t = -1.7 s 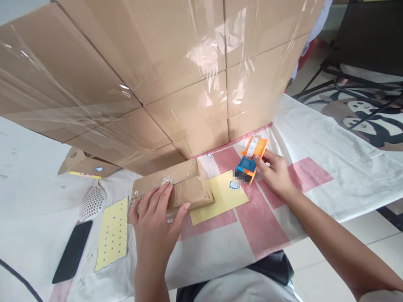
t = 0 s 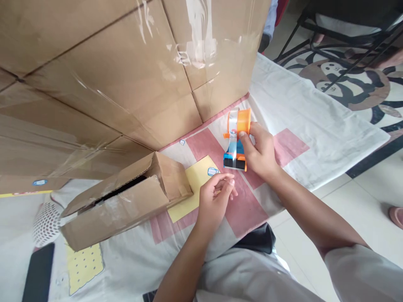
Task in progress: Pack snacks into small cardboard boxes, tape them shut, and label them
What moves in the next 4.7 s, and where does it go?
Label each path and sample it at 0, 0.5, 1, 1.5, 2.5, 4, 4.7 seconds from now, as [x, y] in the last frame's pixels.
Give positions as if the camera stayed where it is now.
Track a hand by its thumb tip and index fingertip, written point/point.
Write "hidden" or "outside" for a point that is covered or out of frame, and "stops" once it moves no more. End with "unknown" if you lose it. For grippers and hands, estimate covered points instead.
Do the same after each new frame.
orange and blue tape dispenser: [237, 138] [243, 143] [236, 150] [254, 136] [234, 124] stops
small taped cardboard box: [126, 201] [126, 201] [126, 201] [126, 201] [126, 201] [129, 201] [131, 195]
strip of clear tape: [232, 169] [234, 174] [228, 173] [224, 179] [203, 224] [102, 207] [116, 188]
left hand: [233, 177]/[234, 178] [236, 179]/[237, 181] [233, 175]/[232, 184] [227, 174]/[229, 180] [204, 225]/[202, 204] [114, 216]/[113, 201] [114, 216]/[116, 201]
right hand: [240, 132]/[241, 143] [249, 129]/[246, 143] [237, 132]/[242, 148] [261, 119]/[260, 135] [201, 234]/[204, 226] [102, 203]/[118, 207] [133, 179]/[128, 165]

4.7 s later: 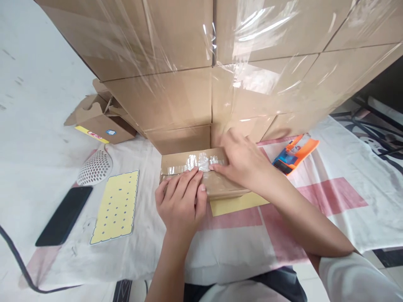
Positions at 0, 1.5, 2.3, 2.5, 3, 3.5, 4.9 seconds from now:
small taped cardboard box: [201, 174] [164, 172] stops
yellow sticker backing sheet: [238, 203] [242, 192] [239, 196] [239, 203] [257, 225] [247, 201] [247, 187]
small blue and white label sticker: hidden [225, 184] [225, 188] [229, 194] [245, 207] [246, 189] [234, 179]
left hand: [198, 184]/[204, 173] [226, 185]/[223, 184] [230, 192]/[224, 179] [234, 195]/[227, 194] [245, 197]/[243, 191] [254, 199]/[249, 187] [232, 181]/[233, 185]
right hand: [214, 161]/[216, 149] [261, 183]/[249, 178] [258, 184]/[248, 176] [251, 189]/[241, 175] [261, 210]/[253, 216] [258, 197]/[261, 209] [263, 187]/[255, 185]

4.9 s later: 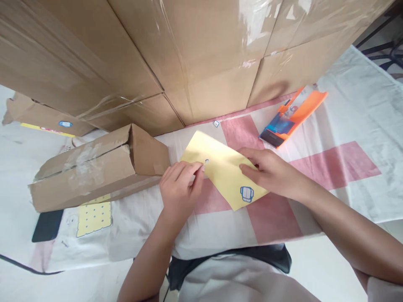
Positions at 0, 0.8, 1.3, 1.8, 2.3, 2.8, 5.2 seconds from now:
small taped cardboard box: [100, 168] [100, 168] [110, 166] [113, 164] [107, 165] [103, 165] hidden
small blue and white label sticker: [205, 163] [175, 152] [157, 155] [157, 155] [152, 148] [151, 148] hidden
large taped cardboard panel: [183, 50] [183, 50] [183, 50] [183, 50] [183, 50] [183, 50] [177, 14]
left hand: [199, 167]/[202, 171] [144, 189]/[107, 182] [138, 179]/[100, 160] [137, 178]/[100, 160] [135, 172]/[105, 157] [135, 174]/[107, 160] [122, 172]/[99, 157]
right hand: [241, 168]/[232, 166] [176, 153]/[181, 158] [162, 156]/[163, 161] [160, 152]/[159, 153] [166, 172]/[150, 147] [165, 173]/[150, 145] [327, 34]/outside

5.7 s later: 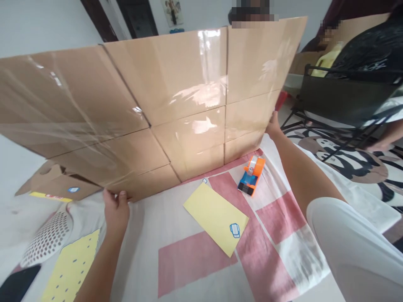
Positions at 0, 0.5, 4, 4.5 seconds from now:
small cardboard box with torn flaps: hidden hidden [173, 250] [174, 241]
yellow snack box: [50, 197] hidden [161, 243] [162, 235]
open cardboard box with blue label: [58, 184] [69, 172] [56, 196] [56, 196]
large taped cardboard panel: [173, 119] [159, 128] stops

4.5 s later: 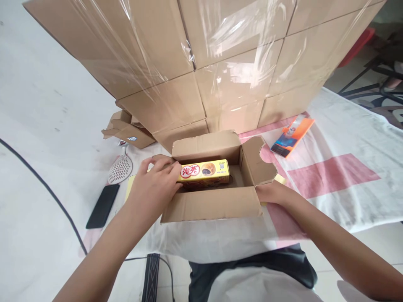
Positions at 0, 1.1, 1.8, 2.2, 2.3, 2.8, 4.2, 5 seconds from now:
small cardboard box with torn flaps: [213, 178] [211, 179] [212, 173] [214, 172] [213, 172] [213, 172] [198, 178] [198, 178]
left hand: [178, 177]/[180, 170] [165, 234]/[164, 178] [178, 180]/[181, 161] [208, 191]/[204, 169] [208, 191]/[204, 169] [211, 190]/[203, 170] [296, 152]/[280, 144] [294, 158]/[285, 152]
right hand: [238, 194]/[234, 187] [240, 195]/[240, 154] [240, 192]/[241, 153] [240, 191]/[235, 158] [240, 190]/[235, 158] [241, 195]/[235, 160] [301, 139]/[299, 145] [302, 132]/[300, 142]

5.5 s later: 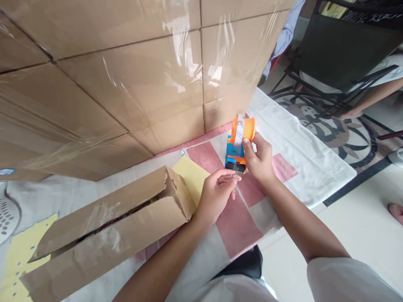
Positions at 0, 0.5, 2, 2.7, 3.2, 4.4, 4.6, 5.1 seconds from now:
orange and blue tape dispenser: [239, 143] [239, 147] [239, 154] [240, 154] [244, 139] [237, 147] stops
strip of clear tape: [236, 170] [236, 172] [239, 172] [238, 172] [241, 184] [249, 245] [236, 260] outside
left hand: [239, 179]/[236, 174] [236, 181]/[235, 177] [239, 174]/[238, 180] [240, 177]/[240, 183] [242, 179]/[242, 184] [243, 246]/[248, 236] [230, 260]/[233, 247] [182, 299]/[171, 255]
right hand: [243, 137]/[241, 146] [243, 135]/[241, 147] [242, 140]/[245, 151] [243, 140]/[247, 149] [249, 129]/[246, 140] [256, 246]/[259, 253] [246, 266]/[246, 278] outside

